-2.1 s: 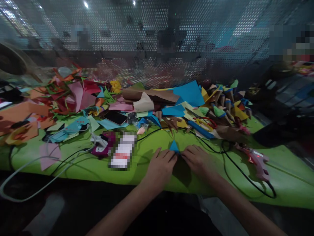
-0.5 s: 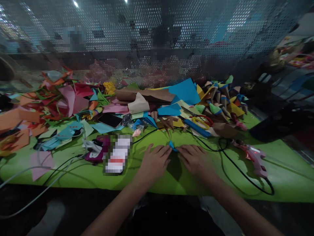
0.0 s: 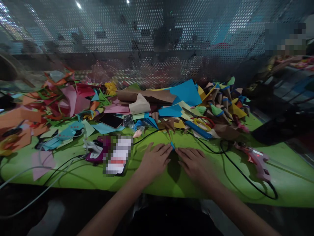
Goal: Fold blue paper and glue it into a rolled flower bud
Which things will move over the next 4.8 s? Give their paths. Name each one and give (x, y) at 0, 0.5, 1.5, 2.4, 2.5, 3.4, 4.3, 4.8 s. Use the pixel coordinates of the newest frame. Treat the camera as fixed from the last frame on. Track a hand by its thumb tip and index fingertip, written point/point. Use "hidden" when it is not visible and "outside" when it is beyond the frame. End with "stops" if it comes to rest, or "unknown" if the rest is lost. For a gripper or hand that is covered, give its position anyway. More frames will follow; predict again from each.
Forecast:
right hand: (180, 159)/(175, 150) (179, 156)/(176, 146) (178, 158)/(175, 146) (176, 158)/(175, 145) (176, 157)/(175, 144) (177, 154)/(175, 144) (177, 156)/(173, 145) (177, 153)/(174, 144)

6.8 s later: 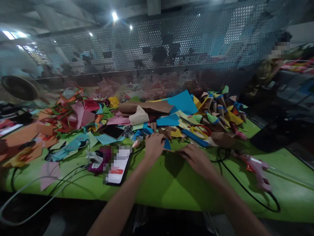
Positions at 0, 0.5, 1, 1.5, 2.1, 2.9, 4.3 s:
small blue paper petal: hidden (147, 129) (155, 136) (156, 136) (167, 157) (167, 165) (164, 160)
thin wooden stick: (175, 152) (169, 158) (169, 155) (170, 151) (176, 150) (168, 163) (172, 168)
left hand: (163, 140)/(165, 140) (149, 129)/(144, 121) (155, 135)/(151, 130) (152, 135)/(151, 135) (154, 159)/(161, 155) (161, 168)/(165, 163) (162, 168)/(167, 168)
right hand: (182, 154)/(179, 154) (181, 157)/(179, 158) (181, 156)/(178, 156) (181, 154)/(178, 153) (175, 162)/(174, 154) (177, 163)/(175, 165) (177, 172)/(176, 174)

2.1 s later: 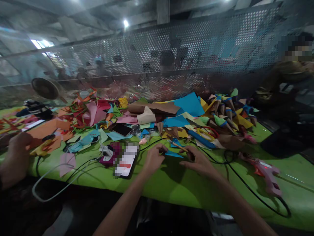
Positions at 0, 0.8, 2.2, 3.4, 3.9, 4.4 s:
small blue paper petal: (173, 155) (172, 163) (170, 158) stops
thin wooden stick: (182, 149) (174, 161) (177, 166) (177, 168) (178, 164) (176, 167)
left hand: (160, 157)/(167, 153) (166, 166)/(170, 161) (168, 165)/(173, 166) (171, 168)/(173, 170) (169, 168)/(173, 170) (167, 176)/(174, 169)
right hand: (181, 160)/(180, 153) (182, 161)/(181, 163) (182, 170)/(181, 172) (185, 173)/(179, 169) (182, 168)/(178, 168) (178, 167)/(177, 169)

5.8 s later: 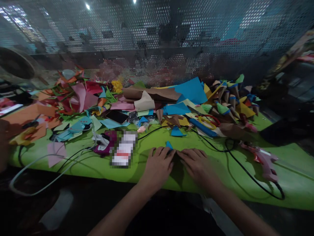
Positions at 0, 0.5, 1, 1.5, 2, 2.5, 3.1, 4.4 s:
left hand: (172, 160)/(176, 150) (168, 162)/(172, 152) (169, 159)/(172, 149) (169, 156)/(172, 147) (168, 155)/(171, 146) (168, 149)/(170, 141) (167, 151)/(169, 142) (171, 152)/(170, 142)
right hand: (183, 158)/(177, 152) (180, 158)/(176, 151) (179, 155)/(176, 148) (179, 159)/(174, 149) (177, 154)/(174, 146) (177, 155)/(172, 145) (175, 152)/(172, 143) (176, 155)/(171, 144)

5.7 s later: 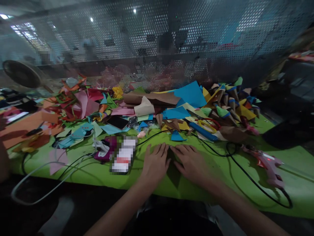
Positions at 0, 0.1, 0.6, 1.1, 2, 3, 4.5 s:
small blue paper petal: (168, 148) (168, 148) (169, 144) (169, 140) (165, 137) (175, 126) (178, 130)
thin wooden stick: hidden hidden hidden hidden (188, 133) (178, 117) (178, 117)
left hand: (169, 156)/(169, 146) (169, 158)/(169, 147) (169, 155)/(170, 145) (162, 145)/(164, 134) (162, 143)/(165, 143) (170, 129)/(173, 127) (174, 135)/(176, 134)
right hand: (175, 159)/(170, 149) (175, 161)/(169, 149) (175, 158)/(170, 148) (179, 147)/(175, 137) (190, 138)/(189, 138) (182, 129)/(178, 128) (177, 130)/(179, 130)

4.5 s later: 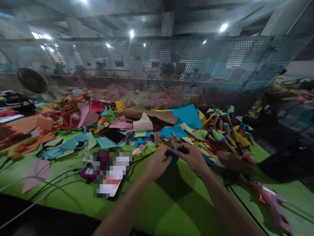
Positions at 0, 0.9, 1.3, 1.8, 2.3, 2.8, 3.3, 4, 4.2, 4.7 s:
small blue paper petal: (172, 158) (172, 158) (170, 153) (173, 155) (169, 149) (178, 148) (177, 151) (176, 149) (175, 149) (176, 151)
small blue paper petal: (175, 151) (168, 146) (164, 145) (168, 149) (165, 148) (176, 149) (177, 151) (174, 148) stops
left hand: (171, 157)/(173, 155) (167, 150)/(165, 153) (168, 149)/(164, 152) (166, 147)/(166, 147) (163, 147)/(163, 148) (174, 155)/(175, 155) (174, 156)/(177, 155) (171, 152)/(171, 155) stops
right hand: (173, 151)/(176, 152) (173, 152)/(172, 144) (175, 154)/(168, 149) (174, 149)/(172, 149) (171, 156)/(170, 145) (176, 149)/(180, 152) (179, 146)/(180, 150) (179, 145)/(178, 148) (177, 146)/(182, 151) (177, 147)/(179, 150)

